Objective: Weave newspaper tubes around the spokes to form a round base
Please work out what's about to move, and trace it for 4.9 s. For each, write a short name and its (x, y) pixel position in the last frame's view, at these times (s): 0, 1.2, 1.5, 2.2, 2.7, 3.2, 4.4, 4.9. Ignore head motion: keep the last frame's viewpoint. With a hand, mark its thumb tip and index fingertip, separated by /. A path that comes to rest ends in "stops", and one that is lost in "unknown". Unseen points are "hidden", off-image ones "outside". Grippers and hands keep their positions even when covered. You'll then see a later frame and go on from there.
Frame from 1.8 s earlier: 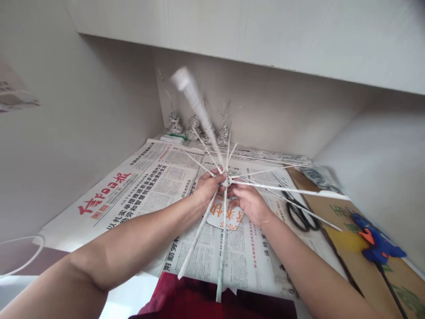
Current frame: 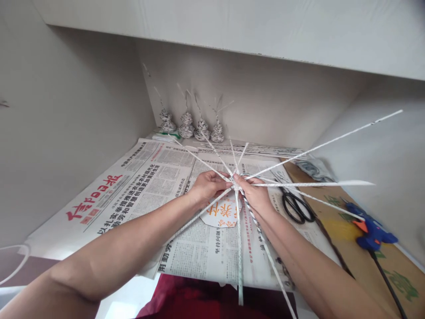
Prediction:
woven newspaper tube base with spokes: (236, 183) (232, 188) (228, 193) (227, 192) (226, 193) (233, 188) (228, 195) (235, 188)
left hand: (235, 185)/(229, 177) (224, 173)/(224, 170) (226, 182)/(225, 183) (227, 178)/(225, 178) (224, 181)/(225, 182) (225, 168)/(219, 179) (237, 181)/(236, 180) (231, 171)/(230, 179)
right hand: (235, 175)/(235, 184) (232, 181)/(233, 188) (227, 188)/(227, 193) (226, 189)/(228, 193) (225, 190)/(226, 193) (231, 182)/(232, 189) (224, 194)/(227, 194) (231, 184)/(235, 190)

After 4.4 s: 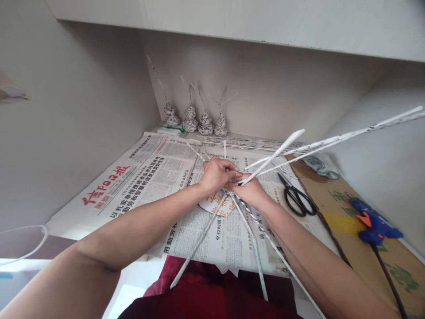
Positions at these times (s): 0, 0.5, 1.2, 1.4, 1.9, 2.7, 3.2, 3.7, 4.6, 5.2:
woven newspaper tube base with spokes: (230, 186) (237, 180) stops
left hand: (238, 173)/(238, 173) (233, 163)/(232, 170) (235, 184)/(229, 183) (223, 182)/(221, 180) (234, 178)/(232, 176) (236, 182)/(230, 177) (237, 177)/(230, 176) (237, 179)/(230, 176) (236, 173)/(231, 173) (234, 175)/(232, 175)
right hand: (226, 186)/(229, 186) (233, 176)/(237, 182) (234, 177)/(238, 182) (232, 179)/(238, 184) (233, 178)/(237, 182) (236, 170)/(239, 177) stops

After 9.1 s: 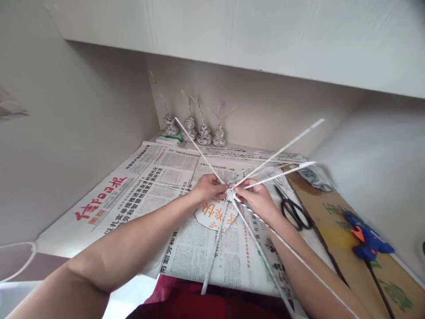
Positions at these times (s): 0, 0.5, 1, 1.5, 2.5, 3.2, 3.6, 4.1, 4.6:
left hand: (232, 188)/(226, 187) (231, 189)/(228, 186) (230, 188)/(228, 185) (231, 190)/(230, 187) (234, 189)/(231, 187) (233, 192)/(228, 185) (234, 184)/(231, 182) (235, 187)/(238, 183) (235, 184)/(239, 179)

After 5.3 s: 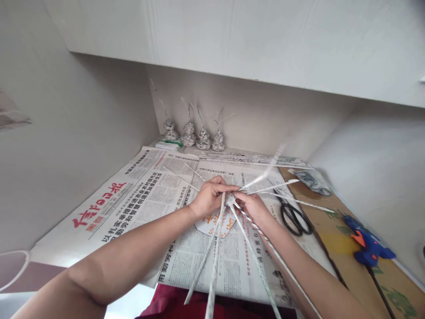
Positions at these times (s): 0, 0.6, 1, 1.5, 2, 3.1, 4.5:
left hand: (232, 192)/(240, 189) (228, 191)/(234, 190) (230, 189)/(227, 191) (232, 192)/(223, 193) (229, 191)/(224, 194) (230, 193)/(229, 194) (234, 193)/(230, 193)

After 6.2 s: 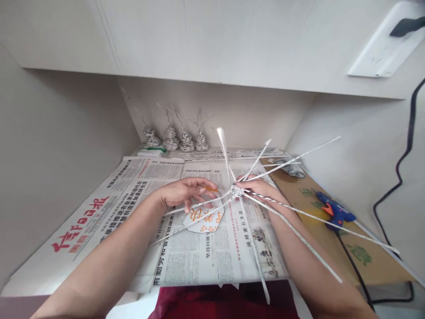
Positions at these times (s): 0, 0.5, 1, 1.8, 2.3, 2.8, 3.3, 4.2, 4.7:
woven newspaper tube base with spokes: (236, 191) (237, 202) (228, 206) (233, 210) (230, 209) (225, 204) (222, 200) (220, 200) (218, 200)
left hand: (209, 194)/(218, 188) (207, 188)/(210, 188) (228, 199)/(225, 196) (226, 208)/(228, 221) (234, 205)/(226, 196) (228, 199)/(219, 197) (225, 195)/(220, 193) (222, 196)/(219, 192) (221, 196)/(218, 192)
right hand: (237, 185)/(237, 190) (236, 196)/(234, 195) (227, 202)/(226, 203) (229, 205)/(228, 204) (227, 205)/(230, 206) (226, 200)/(224, 199) (225, 195)/(223, 191) (219, 187)/(221, 188) (223, 188)/(221, 188)

